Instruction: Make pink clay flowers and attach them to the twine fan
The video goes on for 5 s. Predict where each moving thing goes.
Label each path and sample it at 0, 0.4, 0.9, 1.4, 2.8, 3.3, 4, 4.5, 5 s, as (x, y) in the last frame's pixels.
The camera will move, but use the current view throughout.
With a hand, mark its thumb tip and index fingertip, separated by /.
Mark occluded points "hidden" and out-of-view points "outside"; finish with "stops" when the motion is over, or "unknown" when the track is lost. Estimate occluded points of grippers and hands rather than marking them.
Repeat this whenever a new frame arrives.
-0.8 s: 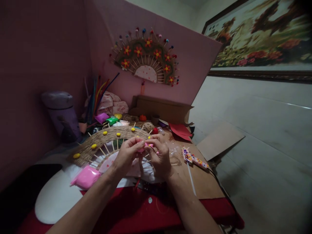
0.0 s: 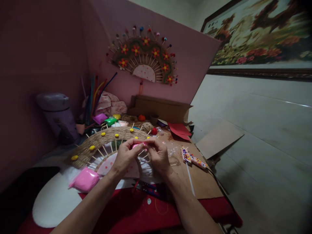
pink clay lump: (136, 146) (135, 148) (137, 149) (133, 154) (135, 158) (134, 157) (135, 158) (135, 158) (132, 154)
left hand: (145, 144)/(143, 144) (145, 146)/(143, 146) (144, 147)/(142, 148) (141, 140)/(140, 150) (145, 144)/(144, 149) (145, 144)/(143, 150) (146, 144)/(144, 147) (146, 145)/(144, 150) (138, 138)/(137, 151)

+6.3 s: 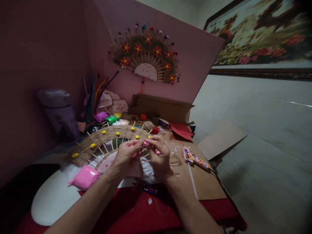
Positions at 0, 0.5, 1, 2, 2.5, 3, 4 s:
small pink clay petal: (145, 143) (145, 142) (145, 143) (146, 143) (146, 143) (153, 136) (152, 137)
left hand: (146, 141)/(143, 147) (146, 142)/(142, 150) (146, 141)/(142, 148) (145, 142)/(144, 147) (145, 142)/(144, 147) (146, 146)/(146, 147) (140, 150)/(138, 153)
right hand: (147, 145)/(144, 140) (147, 145)/(145, 141) (147, 145)/(145, 142) (148, 145)/(145, 142) (147, 145)/(145, 142) (154, 135)/(153, 134) (152, 136)/(150, 136)

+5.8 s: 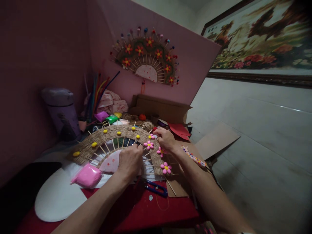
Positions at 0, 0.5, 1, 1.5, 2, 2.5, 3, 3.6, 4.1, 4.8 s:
left hand: (140, 150)/(140, 152) (140, 150)/(140, 153) (141, 151)/(139, 154) (140, 151)/(140, 153) (141, 151)/(139, 154) (142, 151)/(140, 154) (141, 151)/(140, 153) (141, 151)/(140, 154) (143, 148)/(141, 151) (140, 133)/(140, 132)
right hand: (159, 137)/(152, 136) (155, 132)/(153, 137) (150, 132)/(152, 137) (152, 131)/(152, 136) (150, 133)/(151, 135) (150, 132)/(153, 137) (149, 133)/(152, 138) (148, 132)/(153, 137) (160, 123)/(159, 126) (139, 146)/(138, 141)

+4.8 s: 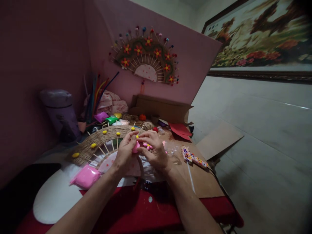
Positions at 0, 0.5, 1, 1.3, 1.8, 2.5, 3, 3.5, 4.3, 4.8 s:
pink clay lump: (136, 148) (141, 144) (137, 141) (136, 141) (135, 143) (132, 142) (136, 153) (135, 154) (135, 150) (137, 153)
left hand: (139, 134)/(139, 133) (144, 139)/(143, 138) (142, 139)/(139, 137) (143, 139)/(140, 137) (143, 139)/(139, 138) (137, 136)/(135, 133) (145, 140)/(146, 143) (144, 140)/(143, 144) (141, 136)/(140, 141) (145, 139)/(143, 143)
right hand: (137, 147)/(136, 142) (142, 143)/(143, 143) (142, 142)/(142, 140) (143, 142)/(142, 143) (142, 143)/(140, 142) (149, 137)/(149, 138) (144, 142)/(143, 137) (142, 143)/(142, 139) (146, 140)/(146, 142) (145, 143)/(140, 135)

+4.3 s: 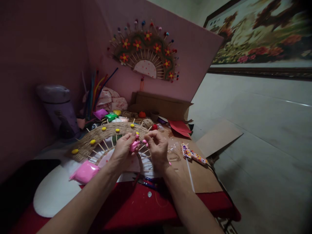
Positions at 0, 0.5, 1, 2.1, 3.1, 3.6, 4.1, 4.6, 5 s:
small pink clay petal: (144, 141) (141, 139) (138, 137) (145, 138) (142, 138) stops
right hand: (145, 136)/(145, 139) (144, 139)/(139, 132) (141, 144)/(137, 141) (149, 137)/(145, 135) (144, 139)/(142, 137) (144, 140)/(143, 139) (143, 140)/(142, 138) stops

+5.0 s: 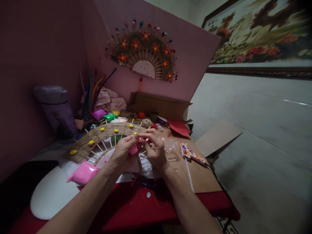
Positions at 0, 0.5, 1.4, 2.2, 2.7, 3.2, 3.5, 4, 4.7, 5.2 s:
small pink clay petal: (140, 138) (140, 137) (141, 138) hidden hidden hidden hidden hidden (150, 131) (146, 131)
left hand: (141, 135)/(141, 140) (141, 134)/(140, 140) (141, 135)/(140, 141) (145, 128)/(143, 127) (147, 126)/(145, 129) (147, 127)/(146, 129) (146, 128)/(146, 129) (144, 129)/(147, 131) (141, 131)/(147, 129) (142, 141)/(142, 141)
right hand: (142, 139)/(139, 136) (143, 138)/(142, 138) (142, 139)/(142, 138) (166, 125)/(162, 129) (162, 127)/(158, 130) (160, 128)/(158, 130) (159, 128)/(157, 130) (159, 128)/(157, 130) (158, 131)/(153, 131) (156, 135)/(149, 133)

